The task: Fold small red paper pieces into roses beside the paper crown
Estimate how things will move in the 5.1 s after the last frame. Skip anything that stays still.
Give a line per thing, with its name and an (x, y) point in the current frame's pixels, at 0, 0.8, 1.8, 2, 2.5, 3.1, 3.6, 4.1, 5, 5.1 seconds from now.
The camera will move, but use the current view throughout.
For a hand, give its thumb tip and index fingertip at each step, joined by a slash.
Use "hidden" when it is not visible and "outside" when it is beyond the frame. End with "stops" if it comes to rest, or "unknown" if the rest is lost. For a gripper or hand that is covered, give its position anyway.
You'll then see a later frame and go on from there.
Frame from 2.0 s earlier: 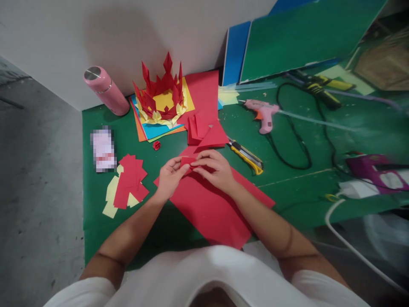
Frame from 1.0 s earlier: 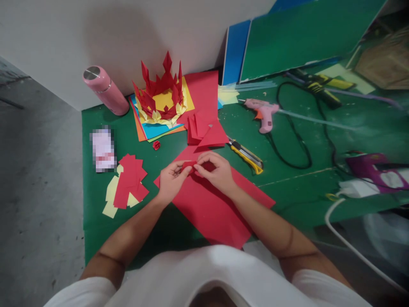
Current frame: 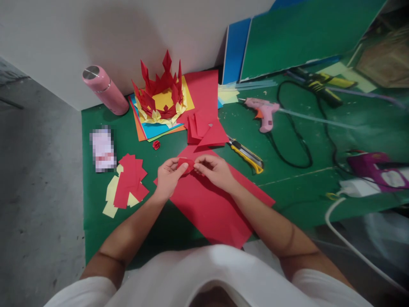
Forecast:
small folded red paper piece: (186, 165) (192, 163) (189, 165) (189, 165) (191, 164) (191, 166) (192, 166) (195, 162) (192, 163) (191, 163)
left hand: (188, 162)/(181, 160) (192, 165)/(181, 156) (190, 169)/(192, 159) (190, 168)/(193, 159) (195, 170)/(192, 158) (194, 167)/(193, 161) (194, 167)/(194, 162) (194, 167)/(192, 159) (192, 165)/(186, 157) (192, 164)/(187, 159)
right hand: (193, 165)/(195, 166) (198, 160)/(200, 161) (192, 165)/(188, 162) (192, 166)/(190, 163) (194, 163)/(194, 165) (193, 163)/(195, 166) (194, 163)/(195, 166) (192, 162)/(197, 155) (192, 163)/(195, 163) (192, 164)/(194, 163)

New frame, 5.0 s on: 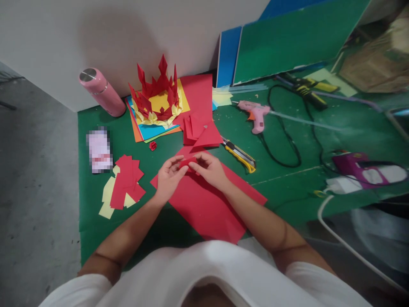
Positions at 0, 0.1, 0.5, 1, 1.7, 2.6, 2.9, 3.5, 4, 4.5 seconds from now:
left hand: (187, 165)/(182, 158) (187, 164)/(183, 159) (192, 164)/(187, 167) (188, 159)/(186, 171) (187, 159)/(185, 169) (190, 162)/(188, 175) (191, 164)/(188, 176) (189, 162)/(180, 173) (188, 161)/(186, 171) (190, 163)/(185, 171)
right hand: (188, 163)/(191, 163) (187, 164)/(190, 164) (189, 164)/(190, 164) (188, 161)/(191, 156) (188, 166)/(188, 168) (192, 163)/(193, 165) (192, 163)/(194, 166) (190, 162)/(195, 158) (191, 160)/(197, 156) (191, 162)/(193, 158)

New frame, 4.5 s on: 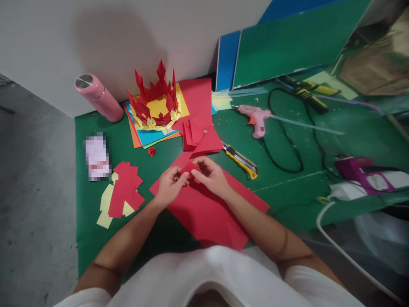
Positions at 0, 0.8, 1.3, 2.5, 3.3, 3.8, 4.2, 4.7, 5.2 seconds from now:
left hand: (190, 171)/(185, 178) (192, 174)/(192, 175) (188, 171)/(187, 174) (184, 173)/(181, 170) (186, 173)/(188, 168) (186, 173)/(189, 169) (186, 174)/(189, 168) (186, 174)/(188, 166) (185, 174)/(185, 166)
right hand: (192, 170)/(193, 165) (194, 168)/(188, 160) (197, 167)/(187, 166) (188, 187)/(192, 175) (187, 188)/(193, 184) (187, 189)/(193, 184) (187, 188)/(193, 184) (193, 176)/(192, 179) (191, 179)/(188, 176)

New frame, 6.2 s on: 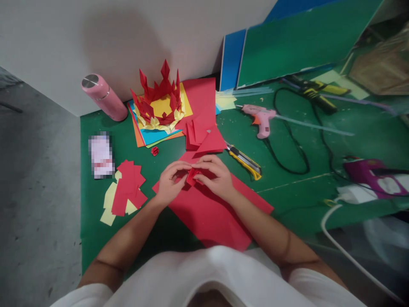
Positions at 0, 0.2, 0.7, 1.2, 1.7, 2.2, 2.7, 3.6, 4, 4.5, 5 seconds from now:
left hand: (189, 174)/(191, 170) (190, 175)/(190, 169) (191, 173)/(187, 171) (188, 171)/(181, 167) (189, 172)/(187, 171) (192, 174)/(193, 169) (192, 172)/(189, 170) (192, 174)/(189, 175) (189, 170)/(186, 170) (191, 172)/(189, 172) (191, 172)/(189, 175)
right hand: (194, 173)/(190, 166) (194, 173)/(191, 168) (198, 171)/(200, 174) (194, 173)/(191, 162) (191, 174)/(193, 169) (193, 174)/(196, 172) (192, 174)/(197, 171) (198, 168)/(196, 174) (191, 172)/(197, 176) (194, 173)/(197, 177) (190, 177)/(192, 179)

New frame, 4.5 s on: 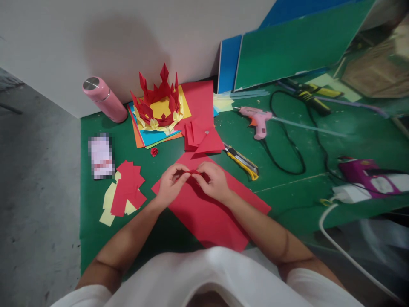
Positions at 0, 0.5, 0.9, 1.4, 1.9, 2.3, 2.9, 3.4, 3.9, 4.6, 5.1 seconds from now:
left hand: (189, 172)/(188, 172) (190, 172)/(188, 175) (190, 172)/(187, 176) (188, 169)/(184, 171) (185, 167)/(173, 166) (184, 166)/(185, 163) (184, 166)/(185, 163) (185, 166)/(185, 163) (190, 172)/(189, 166) stops
right hand: (192, 173)/(196, 178) (189, 177)/(191, 179) (189, 177)/(192, 180) (189, 175)/(198, 184) (194, 170)/(191, 168) (193, 171)/(188, 169) (190, 175)/(189, 170) (188, 177)/(188, 171) (191, 169)/(192, 172) (190, 168)/(194, 173) (190, 168)/(195, 174)

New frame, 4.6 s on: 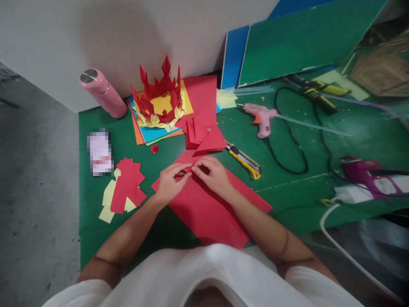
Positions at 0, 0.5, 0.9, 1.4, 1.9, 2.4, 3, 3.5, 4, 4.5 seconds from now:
left hand: (191, 172)/(193, 166) (190, 172)/(191, 166) (191, 171)/(191, 168) (189, 168)/(185, 164) (190, 169)/(189, 166) (192, 171)/(192, 168) (187, 168)/(182, 167) (190, 172)/(184, 162) stops
right hand: (191, 166)/(194, 171) (191, 166)/(196, 172) (191, 166)/(196, 173) (188, 171)/(195, 174) (191, 170)/(200, 181) (192, 170)/(200, 183) (190, 173)/(193, 182) (193, 168)/(194, 160) (194, 168)/(193, 166) (194, 168)/(194, 168)

